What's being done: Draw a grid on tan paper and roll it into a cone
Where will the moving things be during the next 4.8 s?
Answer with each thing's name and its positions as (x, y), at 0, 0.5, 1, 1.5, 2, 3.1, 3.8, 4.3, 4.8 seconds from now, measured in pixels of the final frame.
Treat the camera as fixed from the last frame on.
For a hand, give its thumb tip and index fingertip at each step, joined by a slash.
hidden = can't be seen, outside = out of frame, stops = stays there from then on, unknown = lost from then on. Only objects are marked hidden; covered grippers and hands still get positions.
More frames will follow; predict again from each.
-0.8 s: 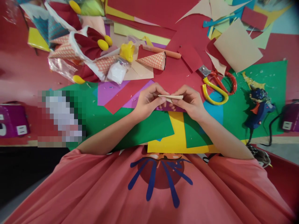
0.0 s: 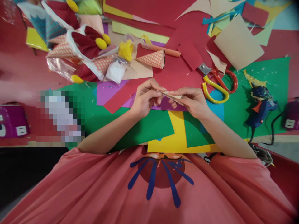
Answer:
small rolled plain tan paper cone: (172, 96) (173, 91) (173, 92) (176, 90) (176, 89) (190, 75) (197, 73) (180, 95) (174, 99)
tan paper cone with orange grid pattern: (153, 59) (153, 59) (153, 59) (153, 59) (153, 59) (159, 79) (163, 87) (163, 94) (166, 97)
left hand: (164, 91)/(161, 92) (163, 83)/(168, 81) (170, 89)/(169, 89) (169, 86)/(166, 89) (166, 87)/(161, 90) (159, 84)/(159, 69) (165, 99)/(166, 88) (165, 100)/(168, 94) (167, 106)/(169, 94)
right hand: (175, 98)/(171, 94) (179, 94)/(176, 95) (178, 95)/(174, 94) (176, 93)/(178, 88) (177, 91)/(179, 86) (192, 79)/(193, 74) (203, 74)/(206, 66) (187, 99)/(187, 93) (176, 104)/(173, 102)

